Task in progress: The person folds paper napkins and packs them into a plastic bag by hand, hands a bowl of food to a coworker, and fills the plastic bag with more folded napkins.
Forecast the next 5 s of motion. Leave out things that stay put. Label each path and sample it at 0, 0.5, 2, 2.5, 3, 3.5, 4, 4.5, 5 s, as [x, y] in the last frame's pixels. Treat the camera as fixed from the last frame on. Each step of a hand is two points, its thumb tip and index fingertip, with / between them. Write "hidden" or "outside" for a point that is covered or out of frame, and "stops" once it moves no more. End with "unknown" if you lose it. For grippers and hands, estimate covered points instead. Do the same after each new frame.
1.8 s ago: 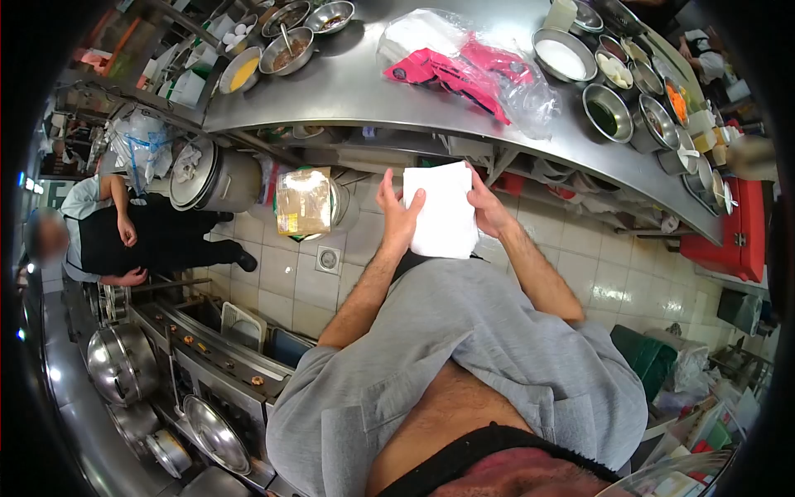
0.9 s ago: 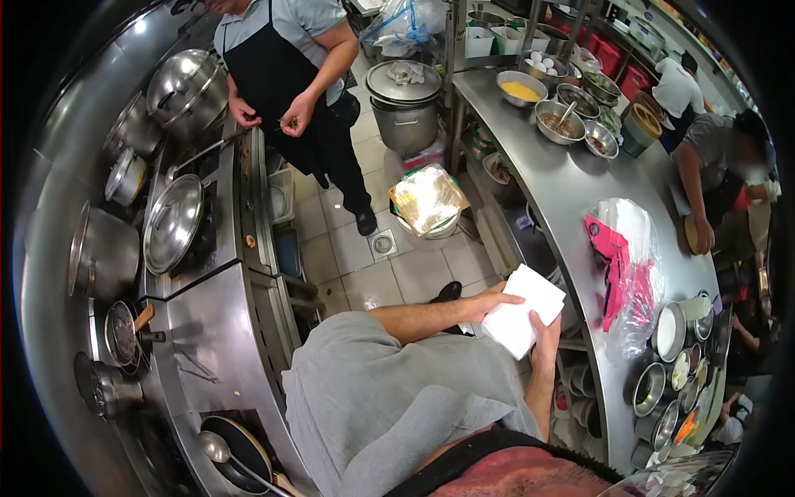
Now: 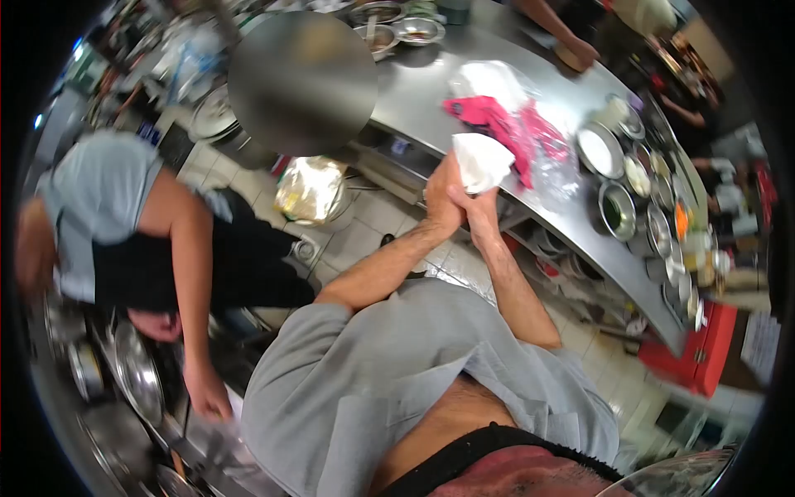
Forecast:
stack of white paper napkins: [481, 162] [537, 167] [582, 165] [586, 146] [571, 117] [572, 122] [552, 116] [520, 91] [504, 82]
clear and pink plastic bag: [509, 122] [509, 122] [524, 107] [529, 96] [528, 102] [516, 96] [512, 111] [496, 96] [491, 92]
left hand: [478, 177]/[465, 153] [520, 224]/[515, 167] [572, 155]/[578, 146] [593, 147]/[591, 127] [604, 160]/[607, 150] [545, 111]/[543, 103] [528, 168]/[532, 163] [575, 101]/[577, 97] [559, 71]/[559, 68]
right hand: [448, 185]/[481, 158] [504, 187]/[517, 163] [583, 172]/[572, 145] [589, 148]/[579, 132] [567, 145]/[570, 132] [588, 112]/[562, 104] [552, 105]/[556, 107] [543, 94]/[543, 89] [524, 83]/[525, 77]

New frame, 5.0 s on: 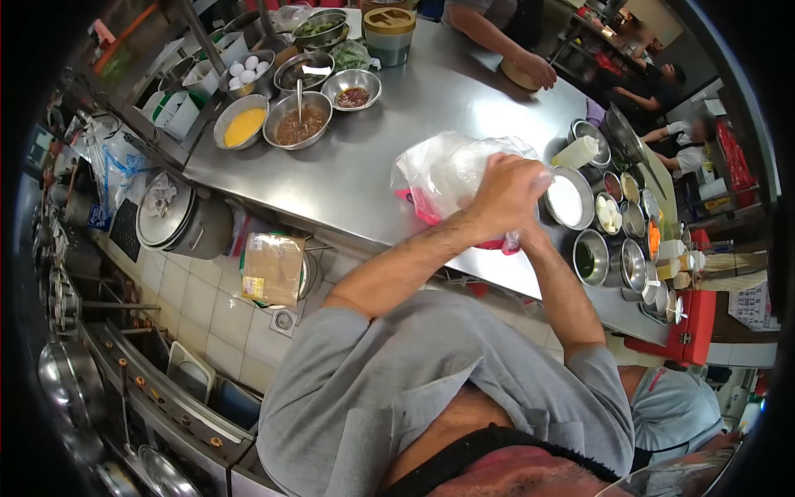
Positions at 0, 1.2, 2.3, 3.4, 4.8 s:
stack of white paper napkins: [470, 176] [462, 162] [471, 172] hidden hidden
clear and pink plastic bag: [453, 180] [459, 169] [487, 187] [477, 176] [475, 179]
left hand: [543, 181]/[542, 171] [485, 227]/[478, 219] [429, 149]/[427, 137] [389, 344]/[385, 344] [421, 373]/[414, 374]
right hand: [494, 178]/[494, 162] [438, 151]/[450, 127] [474, 165]/[467, 149] [533, 177]/[517, 167] [430, 256]/[428, 237]

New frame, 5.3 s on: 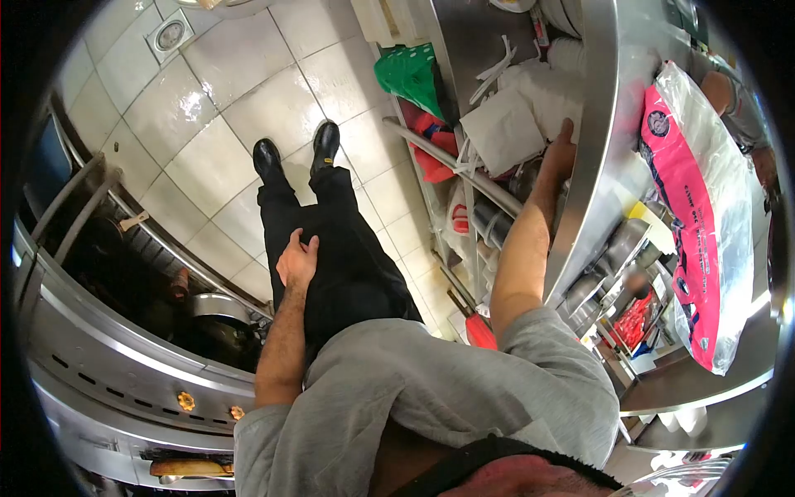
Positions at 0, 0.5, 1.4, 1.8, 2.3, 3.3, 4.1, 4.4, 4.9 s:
stack of white paper napkins: hidden hidden hidden [508, 87] [433, 119] [626, 298] [610, 271] [609, 267] [607, 275]
left hand: [315, 237]/[300, 228] [314, 235]/[298, 227] [365, 176]/[353, 166] [496, 66]/[509, 73] [431, 141]/[414, 101] [636, 313]/[631, 274] [614, 267]/[604, 242] [614, 258]/[604, 246] [622, 262]/[609, 248]
right hand: [562, 117]/[575, 127] [572, 123]/[579, 131] [574, 133]/[585, 141] [497, 133]/[523, 116] [481, 140]/[504, 103] [635, 305]/[633, 280] [628, 284]/[627, 260] [625, 277]/[626, 261] [621, 289]/[617, 267]

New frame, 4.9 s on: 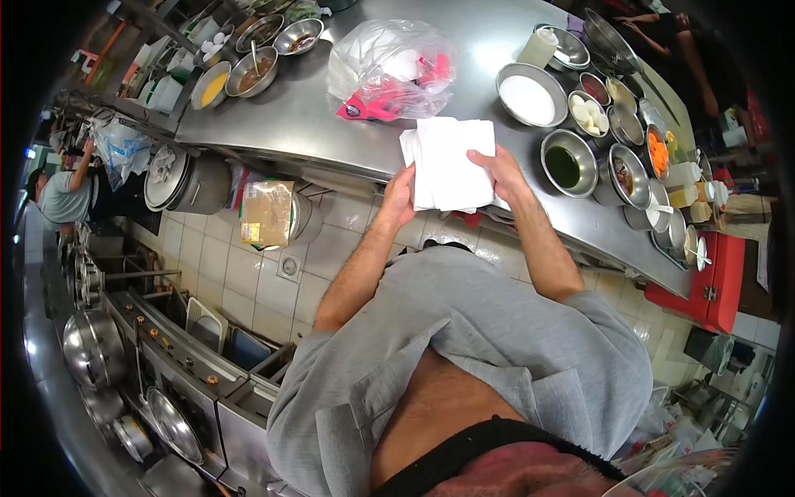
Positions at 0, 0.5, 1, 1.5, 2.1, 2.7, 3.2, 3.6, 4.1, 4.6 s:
stack of white paper napkins: [450, 163] [451, 159] [444, 157] [444, 159] [441, 163] [471, 142] [472, 140] [471, 137] [468, 159] [443, 151]
left hand: [415, 158]/[429, 156] [422, 160]/[430, 156] [426, 157]/[434, 153] [437, 179]/[434, 153] [425, 163]/[425, 153] [469, 157]/[444, 120] [471, 174]/[442, 111] [469, 154]/[439, 110] [470, 173]/[438, 130] [442, 169]/[416, 140]
right hand: [470, 149]/[468, 143] [469, 138]/[472, 135] [446, 182]/[452, 137] [458, 168]/[460, 141] [468, 156]/[481, 136] [482, 163]/[494, 123] [477, 173]/[499, 119] [483, 165]/[504, 116] [473, 167]/[480, 136] [418, 193]/[447, 146]

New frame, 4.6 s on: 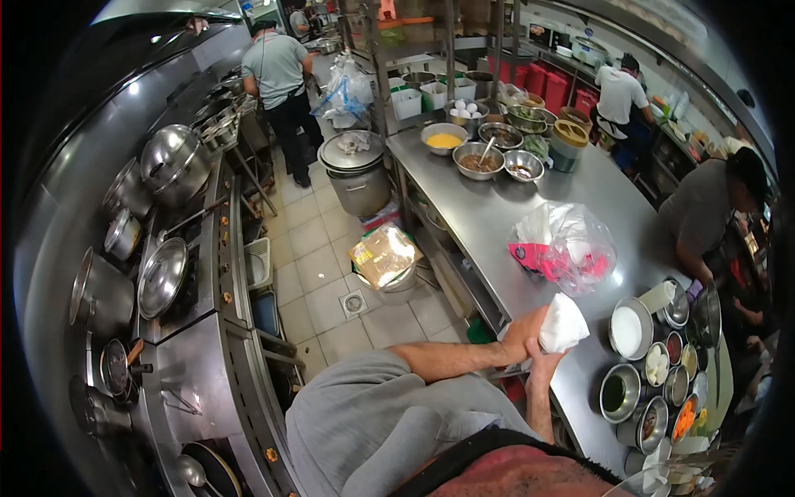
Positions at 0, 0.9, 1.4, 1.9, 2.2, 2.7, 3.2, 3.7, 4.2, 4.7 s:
clear and pink plastic bag: [562, 247] [562, 247] [562, 247] [562, 247] [562, 247] [560, 228] [553, 243] [554, 235] [563, 248] [556, 248]
stack of white paper napkins: [562, 324] [567, 353] [581, 348] [614, 316] [584, 273] [573, 260] [578, 265] [559, 290] [578, 274] [578, 268]
left hand: [553, 335]/[553, 306] [551, 352]/[568, 330] [564, 355]/[576, 319] [584, 271]/[597, 252] [570, 234]/[588, 213] [554, 238]/[561, 215] [538, 261]/[544, 253] [593, 252]/[599, 247] [553, 261]/[555, 242] [539, 266]/[541, 261]
right hand: [528, 338]/[563, 324] [556, 363]/[569, 341] [571, 363]/[586, 331] [594, 329]/[610, 303] [572, 293]/[588, 268] [569, 252]/[571, 245] [582, 253]/[579, 253] [572, 273]/[582, 257] [578, 264]/[577, 261] [589, 262]/[586, 255]

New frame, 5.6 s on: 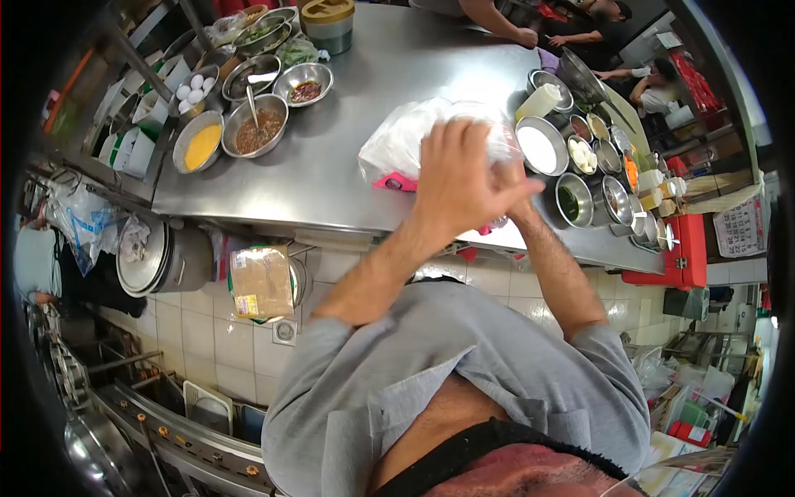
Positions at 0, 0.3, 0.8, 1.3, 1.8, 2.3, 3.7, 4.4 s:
clear and pink plastic bag: [416, 147] [429, 149] [443, 134] [446, 133] [455, 134] [457, 137] [497, 140] [497, 140]
stack of white paper napkins: [494, 143] [451, 135] [433, 118] [436, 123] [445, 124] [449, 122] hidden hidden
left hand: [524, 160]/[493, 135] [550, 134]/[536, 130] [532, 167]/[519, 132] [503, 171]/[492, 129] [519, 173]/[507, 127] [362, 103]/[382, 108] [389, 181]/[372, 176] [439, 223]/[409, 221]
right hand: [473, 152]/[477, 137] [461, 152]/[465, 118] [448, 131]/[450, 101] [443, 122]/[444, 82] [482, 140]/[467, 115] [450, 149]/[433, 120] [608, 171]/[614, 153] [492, 238]/[490, 222]

